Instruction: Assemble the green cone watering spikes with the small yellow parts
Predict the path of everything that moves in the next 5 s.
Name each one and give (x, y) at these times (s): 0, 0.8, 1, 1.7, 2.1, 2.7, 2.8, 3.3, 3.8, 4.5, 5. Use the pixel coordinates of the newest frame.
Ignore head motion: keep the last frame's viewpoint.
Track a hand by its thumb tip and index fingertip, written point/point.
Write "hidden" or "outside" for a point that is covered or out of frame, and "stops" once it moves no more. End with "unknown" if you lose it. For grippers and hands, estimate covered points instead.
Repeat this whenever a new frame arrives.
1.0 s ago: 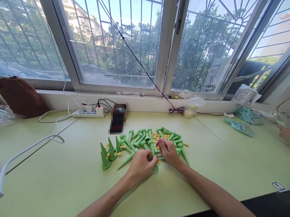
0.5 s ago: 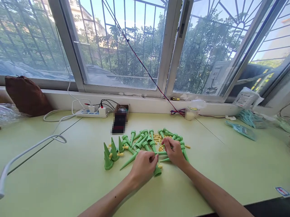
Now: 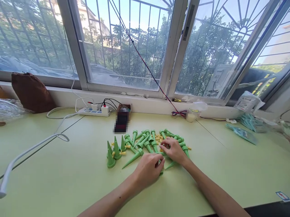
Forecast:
left hand: (163, 160)/(160, 169) (159, 155)/(160, 159) (157, 154)/(162, 154) (157, 148)/(158, 150) (157, 149)/(157, 155) (156, 149)/(156, 155) (159, 153)/(156, 159) (161, 158)/(158, 164) (160, 162)/(157, 168) (160, 161)/(157, 169) (156, 156)/(156, 163)
right hand: (161, 145)/(161, 147) (162, 141)/(163, 146) (160, 143)/(162, 148) (158, 146)/(157, 149) (156, 150)/(155, 150) (159, 145)/(158, 147) (160, 143)/(159, 146) (161, 142)/(161, 148) (159, 144)/(161, 151) (158, 145)/(158, 150) (158, 145)/(157, 149)

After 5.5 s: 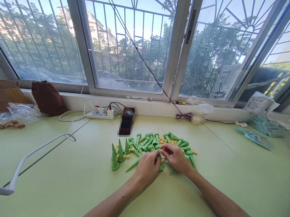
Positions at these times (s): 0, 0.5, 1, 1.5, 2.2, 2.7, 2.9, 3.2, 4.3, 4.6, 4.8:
green cone watering spike: (161, 166) (159, 163) (157, 160) (158, 159) (157, 159) (158, 159) (158, 159) (157, 158) stops
left hand: (159, 156)/(160, 161) (158, 154)/(160, 155) (157, 151)/(159, 152) (157, 151)/(160, 152) (157, 150)/(159, 152) (157, 150)/(160, 152) (158, 150)/(160, 151) (160, 152)/(163, 153) stops
right hand: (161, 151)/(160, 151) (162, 152)/(160, 154) (164, 150)/(162, 154) (162, 152)/(161, 157) (162, 151)/(162, 156) (162, 149)/(164, 157) (162, 149)/(163, 157) (161, 149)/(164, 158) stops

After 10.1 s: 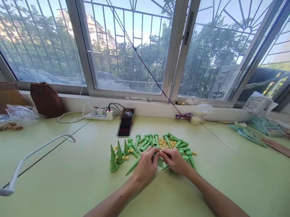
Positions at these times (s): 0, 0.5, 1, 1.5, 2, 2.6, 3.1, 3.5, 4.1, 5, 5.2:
right hand: (160, 153)/(165, 161) (159, 154)/(164, 162) (160, 154)/(163, 161) (160, 154)/(163, 161) (159, 153)/(161, 160) (160, 153)/(165, 161) (160, 153)/(166, 161) (160, 151)/(167, 162) (160, 154)/(160, 156) (160, 153)/(161, 158) (160, 152)/(162, 158)

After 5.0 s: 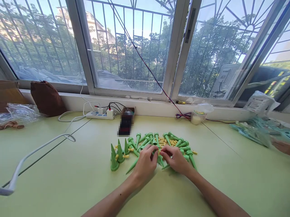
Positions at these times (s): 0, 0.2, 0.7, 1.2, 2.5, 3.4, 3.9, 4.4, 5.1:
left hand: (157, 151)/(161, 152) (157, 151)/(161, 153) (158, 151)/(161, 152) (158, 152)/(161, 153) (158, 152)/(161, 154) (159, 150)/(162, 152) (161, 155)/(164, 149) (160, 154)/(163, 150) (159, 153)/(161, 150)

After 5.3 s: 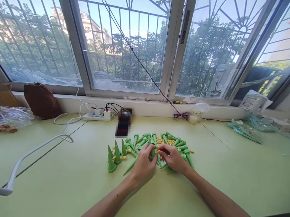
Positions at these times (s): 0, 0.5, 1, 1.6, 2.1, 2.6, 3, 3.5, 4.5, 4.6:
green cone watering spike: (153, 154) (154, 154) (154, 153) (155, 155) (154, 155) (131, 144) (123, 149) (122, 147) (122, 150) (122, 150)
small yellow plastic part: (157, 151) (157, 151) (158, 150) (159, 151) (160, 152) (137, 142) (129, 153) (128, 153) hidden hidden
left hand: (157, 153)/(159, 150) (158, 154)/(159, 150) (159, 153)/(160, 149) (160, 154)/(161, 151) (156, 152)/(159, 149) (135, 141)/(137, 136) (127, 156)/(132, 155) (125, 155)/(129, 152) (143, 149)/(143, 153) (142, 152)/(142, 154)
right hand: (159, 150)/(158, 154) (159, 150)/(160, 155) (160, 150)/(161, 154) (161, 151)/(163, 156) (166, 141)/(166, 149) (161, 144)/(164, 154) (160, 145)/(162, 154) (159, 145)/(162, 155) (159, 146)/(163, 155) (159, 146)/(164, 155)

